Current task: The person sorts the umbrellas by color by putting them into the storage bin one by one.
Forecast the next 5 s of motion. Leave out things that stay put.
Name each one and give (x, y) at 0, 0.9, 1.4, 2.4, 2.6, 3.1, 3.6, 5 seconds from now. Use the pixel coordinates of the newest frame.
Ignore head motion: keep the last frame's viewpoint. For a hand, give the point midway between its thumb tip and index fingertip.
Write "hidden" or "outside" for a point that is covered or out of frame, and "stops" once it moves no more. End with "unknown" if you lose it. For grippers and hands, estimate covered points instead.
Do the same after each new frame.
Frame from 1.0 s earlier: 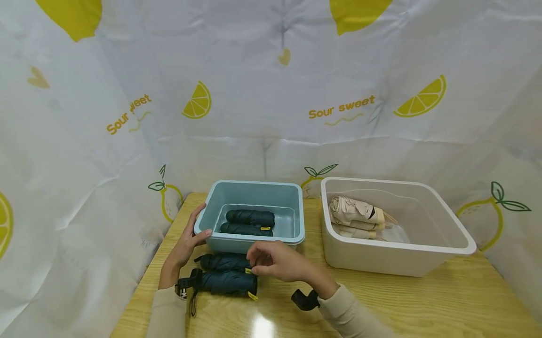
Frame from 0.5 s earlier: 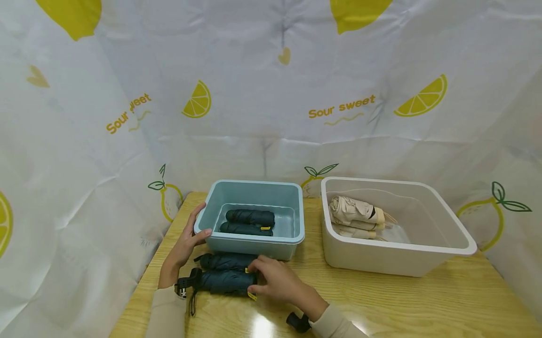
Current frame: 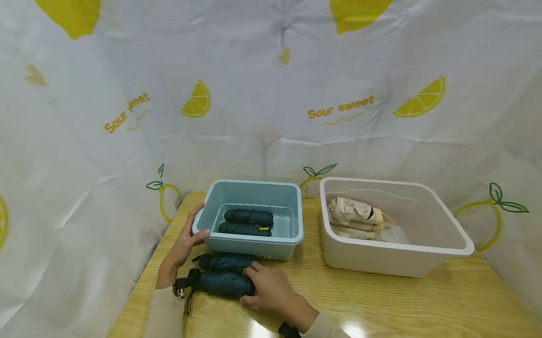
dark green folded umbrella: (225, 284) (229, 280) (234, 277) (244, 273) (243, 273) (245, 268) (247, 260) (265, 232)
right hand: (248, 290) (246, 283) (252, 274) (263, 271) (263, 271) (267, 266) (275, 258) (292, 236)

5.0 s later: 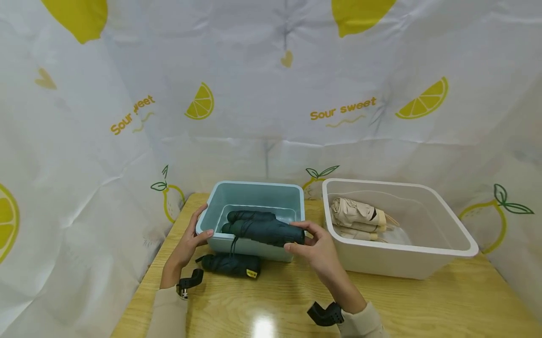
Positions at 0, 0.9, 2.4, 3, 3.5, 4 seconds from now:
dark green folded umbrella: (268, 232) (264, 211) (253, 193) (255, 196) (258, 200) (258, 204)
right hand: (294, 236) (286, 211) (271, 191) (270, 193) (270, 196) (274, 200)

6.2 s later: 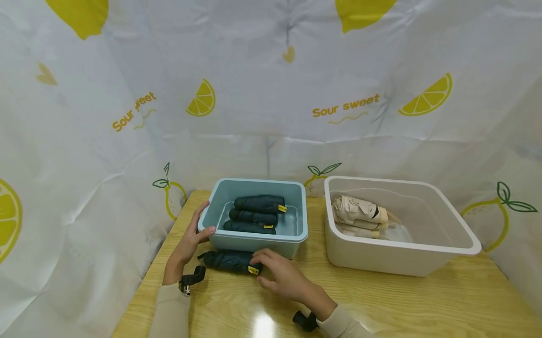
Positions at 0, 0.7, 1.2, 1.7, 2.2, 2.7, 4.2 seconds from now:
dark green folded umbrella: (233, 262) (232, 265) (232, 264) (232, 265) (234, 267) (240, 266) (252, 263)
right hand: (259, 272) (258, 273) (255, 270) (251, 270) (252, 272) (259, 267) (271, 261)

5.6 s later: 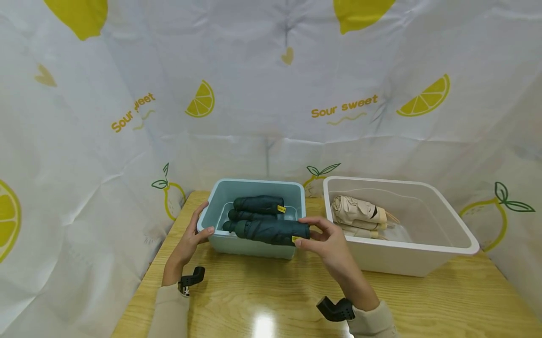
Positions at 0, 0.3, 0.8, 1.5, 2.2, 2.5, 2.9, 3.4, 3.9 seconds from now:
dark green folded umbrella: (272, 232) (270, 220) (262, 210) (256, 210) (255, 216) stops
right hand: (302, 232) (300, 221) (288, 206) (273, 206) (271, 210) (274, 212) (274, 215) (275, 213) (280, 204)

